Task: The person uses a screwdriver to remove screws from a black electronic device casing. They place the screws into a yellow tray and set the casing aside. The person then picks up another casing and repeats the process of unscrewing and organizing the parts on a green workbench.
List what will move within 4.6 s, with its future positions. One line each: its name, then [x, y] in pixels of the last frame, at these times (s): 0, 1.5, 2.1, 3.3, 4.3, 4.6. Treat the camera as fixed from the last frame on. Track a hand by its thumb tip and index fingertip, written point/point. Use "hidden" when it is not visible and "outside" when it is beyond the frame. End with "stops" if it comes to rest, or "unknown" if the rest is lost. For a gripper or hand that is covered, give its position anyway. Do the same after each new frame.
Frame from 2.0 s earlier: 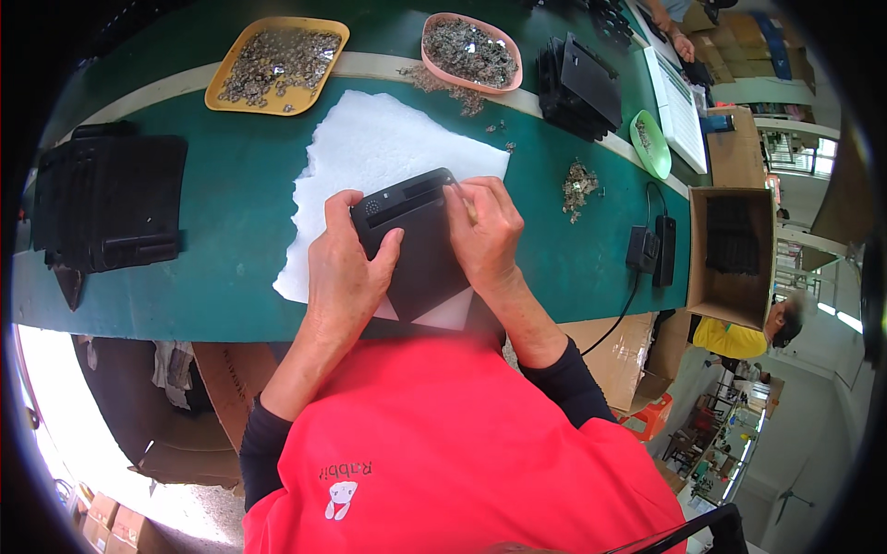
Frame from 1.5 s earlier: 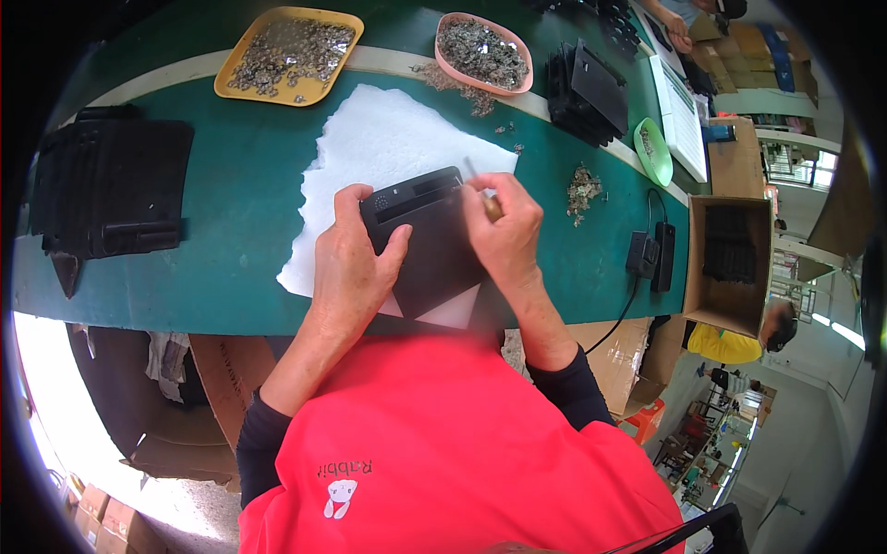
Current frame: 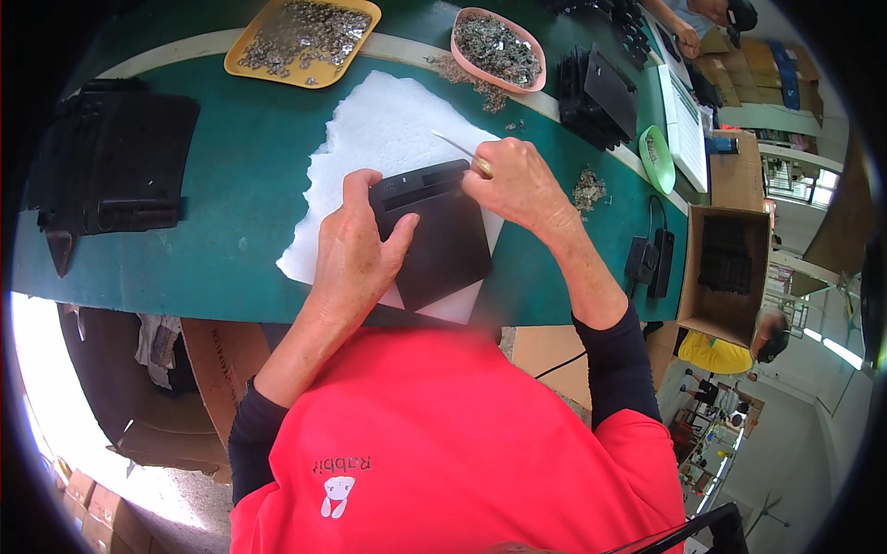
black plastic casing: [432, 233] [433, 233] [417, 234] stops
wooden-handled screwdriver: [474, 161] [512, 158] [488, 144] [475, 145] [464, 148] [441, 136]
small metal clip: [465, 163] [465, 163] [465, 163] [443, 170] hidden hidden
left hand: [409, 218]/[376, 180] [413, 217]/[382, 179] [386, 222]/[353, 189] [383, 218]/[351, 188] [379, 222]/[349, 189] [400, 209]/[385, 162]
right hand: [480, 174]/[492, 175] [493, 173]/[499, 178] [469, 151]/[474, 147] [451, 165]/[460, 172] [434, 162]/[449, 173] [430, 157]/[448, 169]

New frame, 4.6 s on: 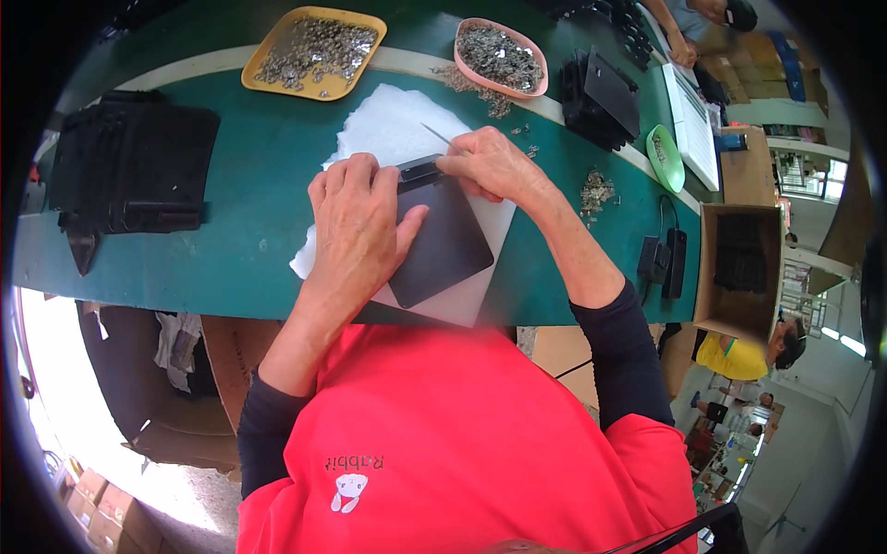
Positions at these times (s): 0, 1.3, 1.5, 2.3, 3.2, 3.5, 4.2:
black plastic casing: [430, 231] [441, 232] [440, 233] [445, 230] [448, 233] stops
white foam sheet: [406, 204] [425, 209] stops
wooden-handled screwdriver: [449, 143] [455, 176] [454, 174] [448, 167] [457, 179] stops
left hand: [412, 212]/[396, 168] [441, 208]/[424, 160] [441, 208]/[426, 158] [442, 202]/[423, 156] [445, 207]/[428, 161] stops
right hand: [440, 163]/[458, 174] [483, 204]/[471, 183] [477, 207]/[469, 185] [470, 195]/[470, 186] [483, 206]/[479, 198] [478, 212]/[475, 199] [495, 211]/[474, 182]

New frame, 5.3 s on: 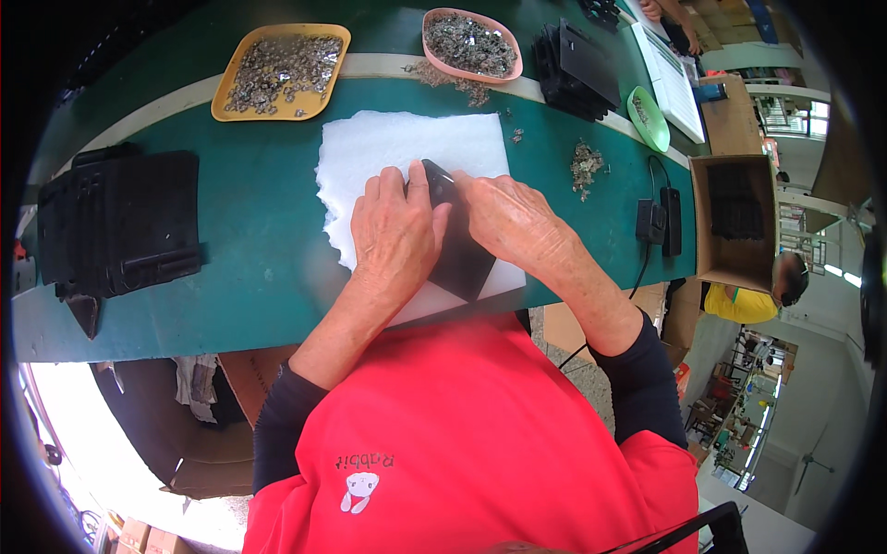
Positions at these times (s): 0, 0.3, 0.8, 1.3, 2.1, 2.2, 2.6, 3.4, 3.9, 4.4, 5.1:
wooden-handled screwdriver: [450, 181] [449, 180] [443, 169] [437, 172] [446, 175] [445, 176] [445, 170] [444, 174] [456, 145] [468, 117] hidden
left hand: [441, 211]/[419, 165] [442, 214]/[422, 167] [435, 207]/[413, 163] [436, 210]/[417, 163] [440, 213]/[417, 165] [440, 215]/[419, 166] [441, 212]/[419, 165] [439, 215]/[419, 167] [429, 202]/[412, 171] [284, 126]/[293, 110] [291, 115]/[288, 113]
right hand: [475, 204]/[474, 197] [469, 202]/[473, 200] [468, 195]/[469, 190] [462, 191]/[463, 190] [467, 193]/[466, 192] [466, 193]/[467, 192] [468, 187]/[467, 188] [464, 199]/[471, 194] [460, 183]/[460, 180] [479, 130]/[485, 135] [414, 72]/[409, 72]

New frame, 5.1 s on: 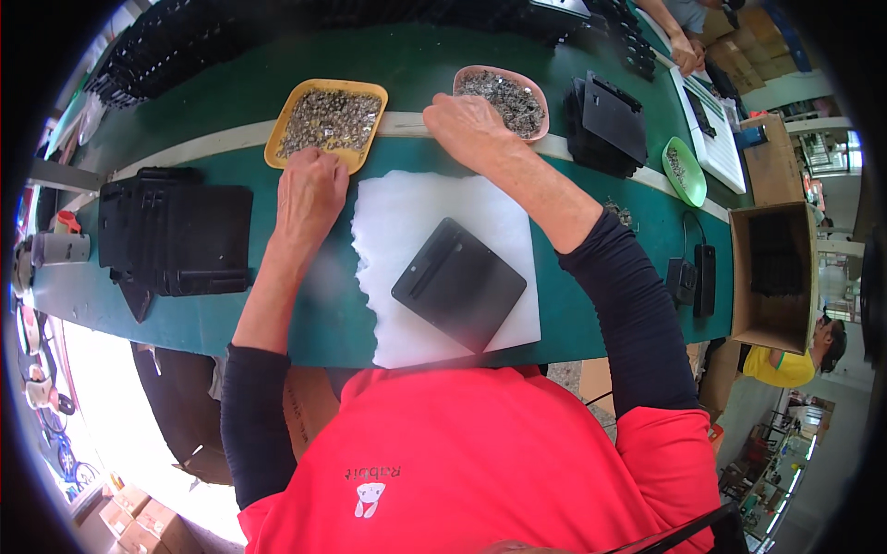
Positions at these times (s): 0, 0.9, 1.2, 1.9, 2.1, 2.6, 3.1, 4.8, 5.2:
wooden-handled screwdriver: hidden [479, 226] [483, 246] [492, 298] [495, 314] [469, 248] [469, 247] [451, 221] [465, 214]
left hand: [335, 165]/[332, 162] [430, 239]/[428, 235] [438, 252]/[437, 248] [447, 327]/[453, 332] [449, 323]/[456, 333] [429, 303]/[428, 298] [432, 308]/[430, 299] [433, 309]/[429, 300] [413, 272]/[412, 267]
right hand: [448, 129]/[443, 128] [442, 240]/[441, 231] [450, 252]/[443, 244] [465, 324]/[453, 319] [460, 313]/[451, 307] [449, 256]/[448, 250] [448, 253]/[447, 247] [440, 249]/[444, 232] [452, 245]/[460, 228]

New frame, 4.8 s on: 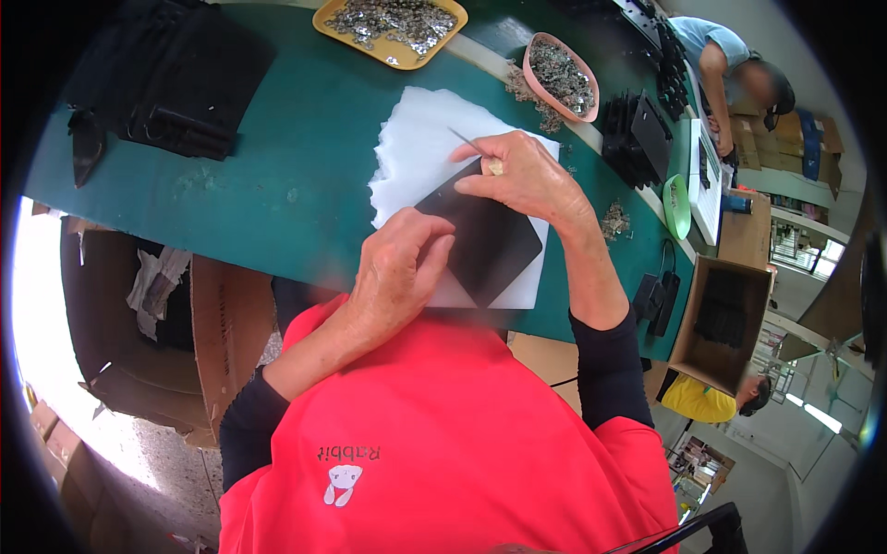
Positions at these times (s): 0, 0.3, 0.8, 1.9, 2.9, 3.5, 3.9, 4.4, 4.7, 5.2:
black plastic casing: [477, 233] [471, 243] [475, 256] [457, 226] [452, 222] [449, 223] [449, 222] [449, 220] [446, 220] [456, 221]
white foam sheet: [463, 199] [455, 214] [461, 224] [462, 214] stops
wooden-handled screwdriver: [486, 159] [498, 159] [498, 168] [464, 147] [472, 176] [461, 178] [458, 176] [453, 171] stops
left hand: [444, 242]/[444, 231] [436, 196]/[438, 189] [426, 186]/[433, 179] [418, 140]/[425, 129] [414, 189]/[447, 172] [407, 186]/[439, 171] unknown
right hand: [467, 183]/[472, 168] [476, 184]/[486, 171] [474, 202]/[488, 194] [461, 175]/[463, 171] [504, 193]/[498, 189] [488, 194]/[486, 188] [485, 195]/[482, 185] [480, 190]/[478, 185] [484, 188]/[480, 183] [485, 184]/[484, 180]

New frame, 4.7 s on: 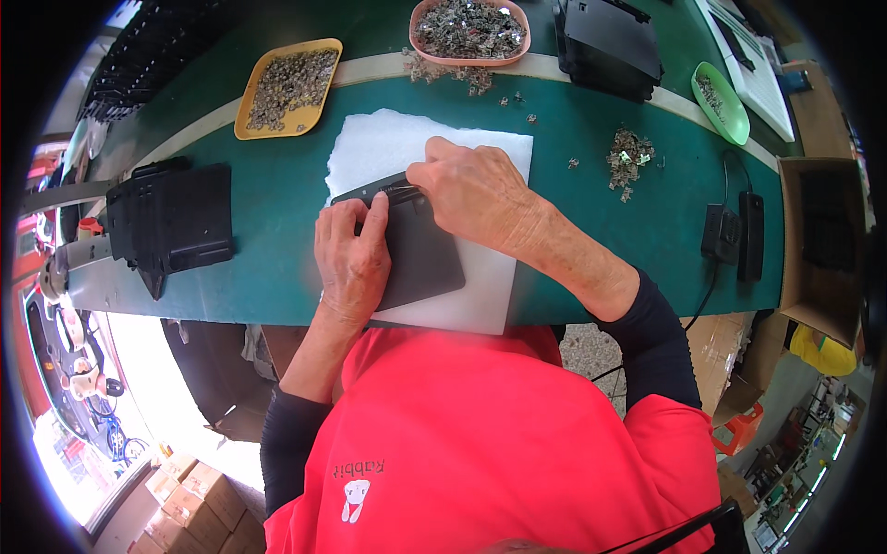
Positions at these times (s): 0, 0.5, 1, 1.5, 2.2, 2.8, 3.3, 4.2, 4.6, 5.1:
black plastic casing: [401, 240] [400, 239] [402, 238] [425, 223] [425, 222] stops
white foam sheet: [424, 222] [424, 222] [427, 224] [442, 216] [461, 213] stops
wooden-handled screwdriver: [405, 188] [396, 186] [420, 181] [464, 179] [456, 160] [448, 160] hidden hidden hidden hidden
left hand: [364, 224]/[385, 195] [363, 210]/[371, 193] [330, 220]/[327, 210] [349, 224]/[344, 209] [369, 190]/[366, 176] [368, 176]/[371, 167] [368, 170]/[372, 148] [376, 177]/[371, 172] [372, 186]/[368, 168] [374, 198]/[373, 181]
right hand: [435, 190]/[430, 186] [433, 186]/[431, 182] [442, 179]/[440, 175] [480, 179]/[482, 174] [467, 169]/[479, 161] [463, 170]/[475, 164] [421, 192]/[419, 186] [421, 186]/[412, 177] [422, 184]/[416, 176] [421, 191]/[420, 182]

